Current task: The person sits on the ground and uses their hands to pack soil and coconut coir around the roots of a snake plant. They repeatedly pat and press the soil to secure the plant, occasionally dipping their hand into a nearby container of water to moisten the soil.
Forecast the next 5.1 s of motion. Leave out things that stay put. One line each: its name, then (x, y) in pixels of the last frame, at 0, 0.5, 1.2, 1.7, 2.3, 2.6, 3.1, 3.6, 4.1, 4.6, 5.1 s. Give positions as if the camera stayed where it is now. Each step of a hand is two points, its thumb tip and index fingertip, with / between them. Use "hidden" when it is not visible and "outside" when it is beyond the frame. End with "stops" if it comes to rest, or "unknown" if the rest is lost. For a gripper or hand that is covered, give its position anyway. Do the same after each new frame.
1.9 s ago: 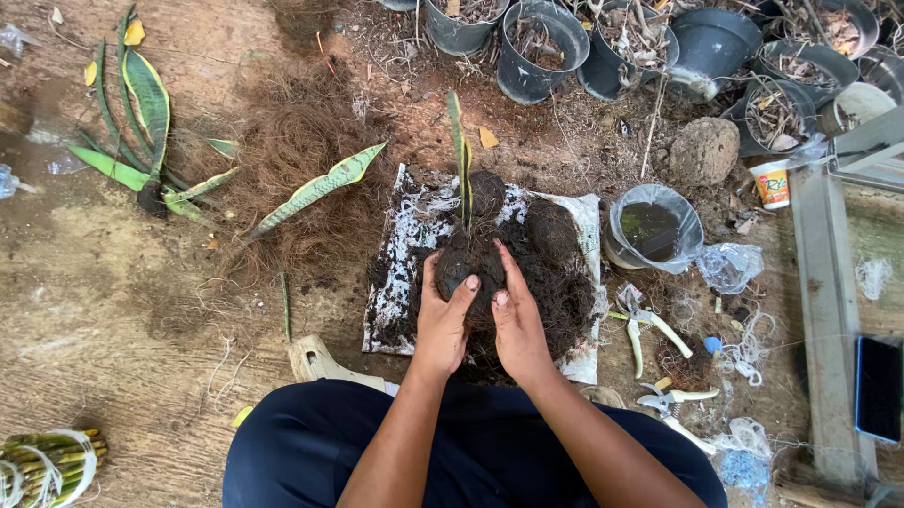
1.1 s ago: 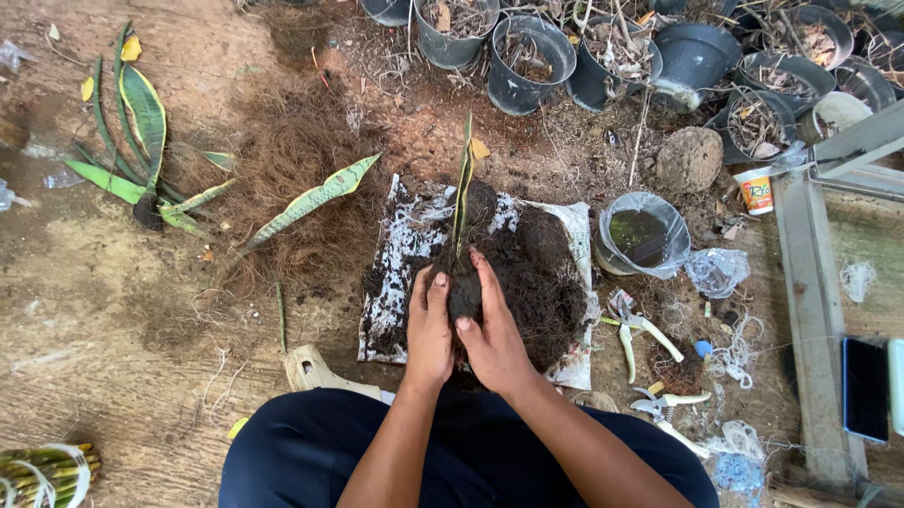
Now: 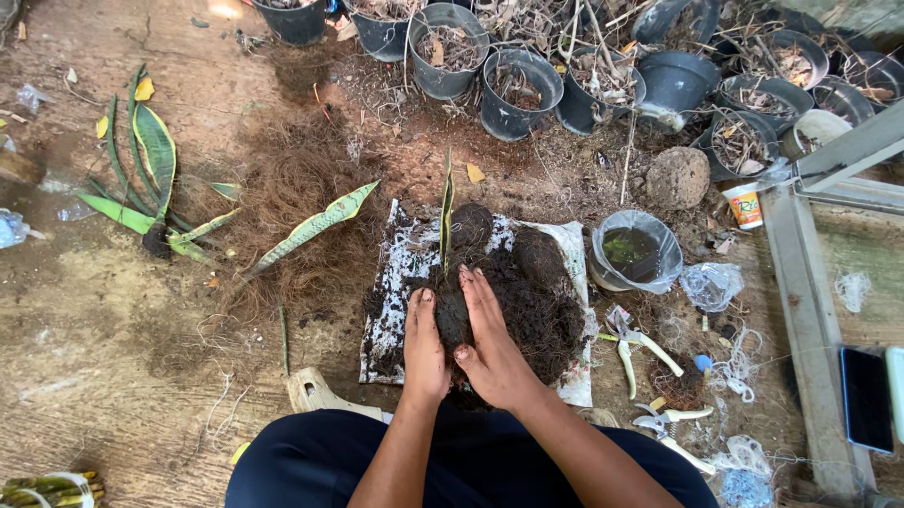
left hand: (422, 296)/(433, 285) (423, 291)/(450, 283) (419, 293)/(442, 288) (398, 290)/(424, 279) (405, 292)/(430, 281) stops
right hand: (458, 352)/(467, 273) (463, 341)/(474, 270) (464, 334)/(474, 271) (481, 312)/(482, 280) (485, 311)/(490, 283) (484, 307)/(490, 289) (495, 304)/(488, 285) (488, 303)/(479, 295) (519, 293)/(518, 283) (496, 304)/(504, 283) (509, 296)/(524, 285)

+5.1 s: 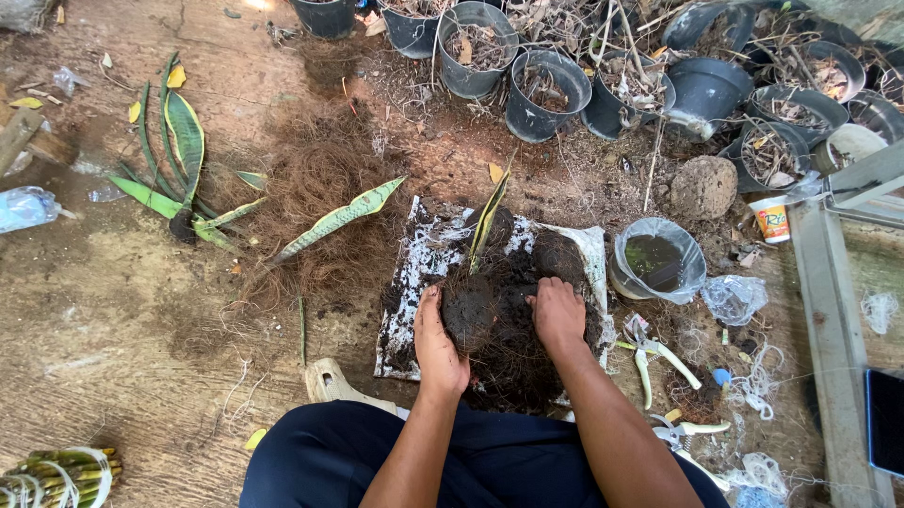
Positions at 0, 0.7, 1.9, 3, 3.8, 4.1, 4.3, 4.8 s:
right hand: (528, 304)/(544, 295) (530, 304)/(534, 290) (534, 289)/(534, 272) (544, 311)/(531, 301) (534, 316)/(532, 307) (530, 307)/(537, 294) (540, 282)/(547, 273) (528, 308)/(534, 302)

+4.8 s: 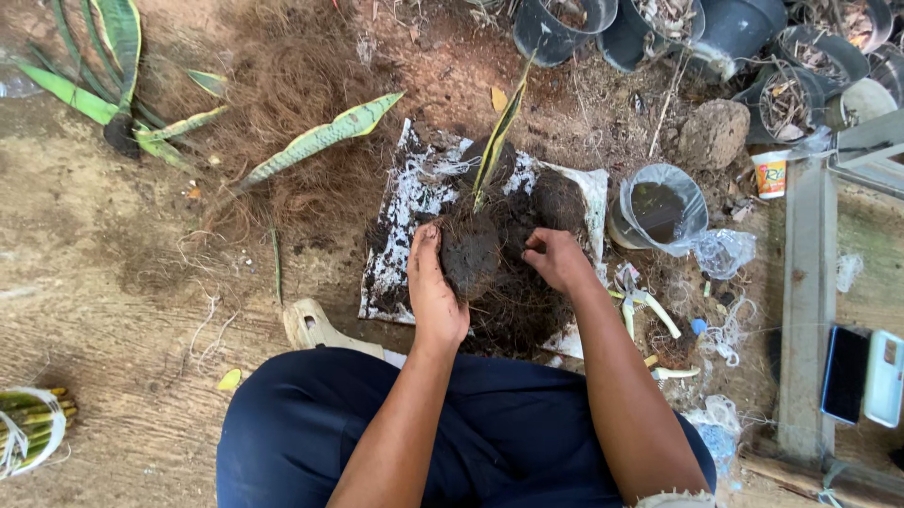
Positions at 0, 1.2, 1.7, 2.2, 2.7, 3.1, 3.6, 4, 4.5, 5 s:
snake plant with soil root ball: (469, 250) (471, 249) (468, 247) (467, 247) (474, 251) (490, 262) (481, 261) (486, 264) (493, 265) (485, 267)
left hand: (427, 231)/(442, 224) (429, 234)/(443, 220) (425, 230)/(438, 221) (426, 232)/(438, 218) (432, 233)/(446, 223) (454, 233)/(469, 235) (445, 233)/(461, 233) (453, 234)/(472, 234) (441, 247)/(467, 232) (444, 241)/(467, 234)
right hand: (526, 254)/(532, 247) (544, 239)/(545, 239) (555, 242)/(547, 230) (556, 264)/(546, 244) (562, 224)/(561, 202) (528, 237)/(524, 209) (523, 259)/(524, 224) (491, 281)/(489, 229) (539, 296)/(554, 211) (471, 316)/(500, 238)

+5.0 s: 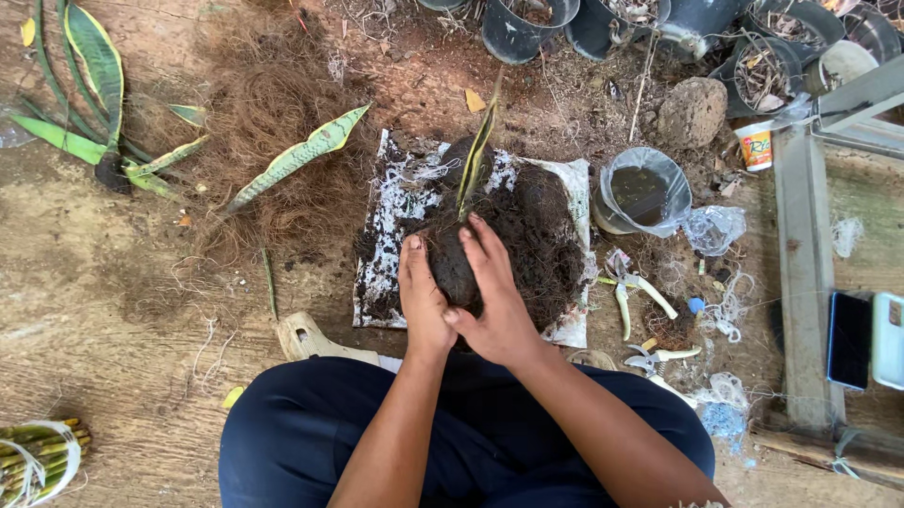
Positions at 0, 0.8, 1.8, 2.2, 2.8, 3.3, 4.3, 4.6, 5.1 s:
snake plant with soil root ball: (453, 260) (448, 249) (457, 246) (438, 239) (447, 243) (462, 249) (470, 253) (468, 247) (465, 244)
left hand: (412, 239)/(436, 230) (411, 238)/(419, 229) (433, 239)/(420, 227) (412, 240)/(416, 222) (398, 250)/(417, 221) (451, 258)/(430, 226) (479, 267)/(444, 230) (478, 262)/(443, 225) (473, 256)/(435, 223)
right hand: (442, 308)/(464, 230) (535, 237)/(547, 236) (522, 227)/(519, 208) (453, 291)/(445, 256) (478, 314)/(486, 224) (498, 301)/(502, 214) (619, 174)/(621, 173) (629, 198)/(638, 194) (623, 187)/(627, 187)

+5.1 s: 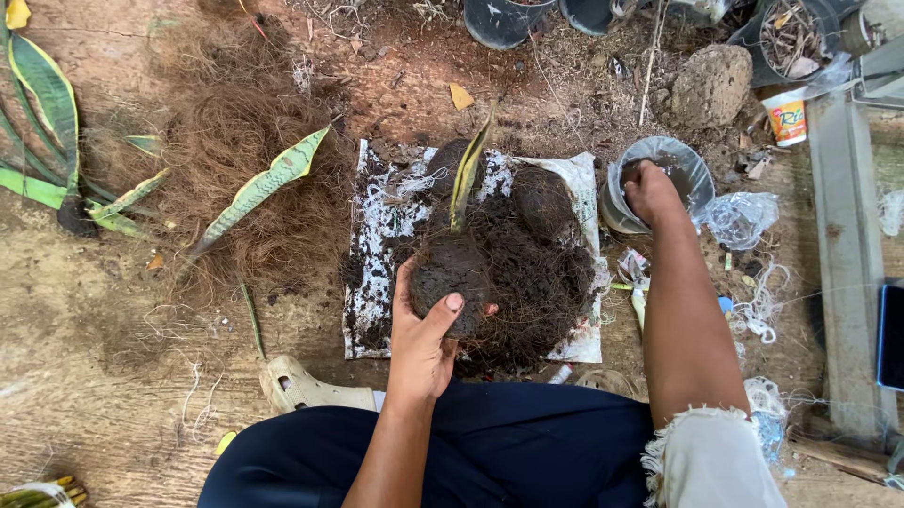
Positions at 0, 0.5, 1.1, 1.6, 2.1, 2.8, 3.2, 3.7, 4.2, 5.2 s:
snake plant with soil root ball: (449, 278) (449, 277) (445, 277) (438, 271) (448, 283) (437, 268) (429, 270) (453, 272) (453, 267) (427, 273)
left hand: (456, 295)/(418, 254) (455, 295)/(422, 252) (453, 291)/(423, 251) (448, 287)/(418, 249) (429, 283)/(415, 256) (391, 267)/(401, 247) (388, 279)/(408, 248) (451, 294)/(428, 245) (440, 282)/(423, 253) (415, 275)/(407, 250)
right hand: (632, 183)/(637, 183) (645, 172)/(636, 164) (651, 178)/(646, 176) (659, 149)/(654, 174) (616, 196)/(626, 193) (553, 269)/(546, 257) (539, 283)/(543, 268) (552, 261)/(549, 249) (518, 280)/(507, 259) (440, 342)/(460, 260)

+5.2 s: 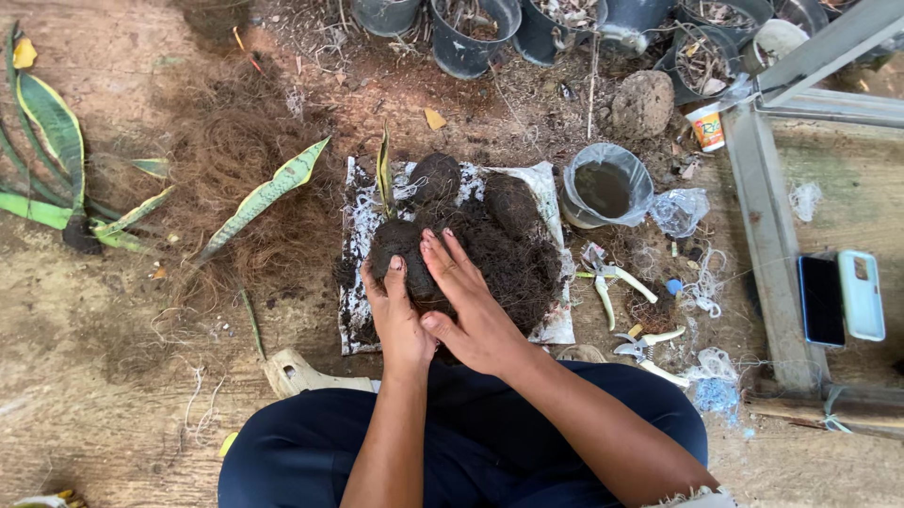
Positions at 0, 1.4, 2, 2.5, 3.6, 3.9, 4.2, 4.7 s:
snake plant with soil root ball: (403, 258) (447, 274) (441, 277) (437, 272) (415, 274) (422, 280) (420, 283) (405, 284)
left hand: (392, 261)/(382, 245) (378, 273)/(432, 245) (388, 269)/(428, 252) (395, 267)/(423, 256) (367, 273)/(395, 253) (377, 271)/(410, 255) (378, 275)/(413, 262) (348, 279)/(388, 256)
right hand: (420, 315)/(431, 242) (472, 251)/(456, 226) (462, 264)/(441, 238) (443, 280)/(443, 233) (412, 305)/(426, 243) (425, 301)/(429, 235) (414, 303)/(422, 254) (509, 232)/(517, 218)

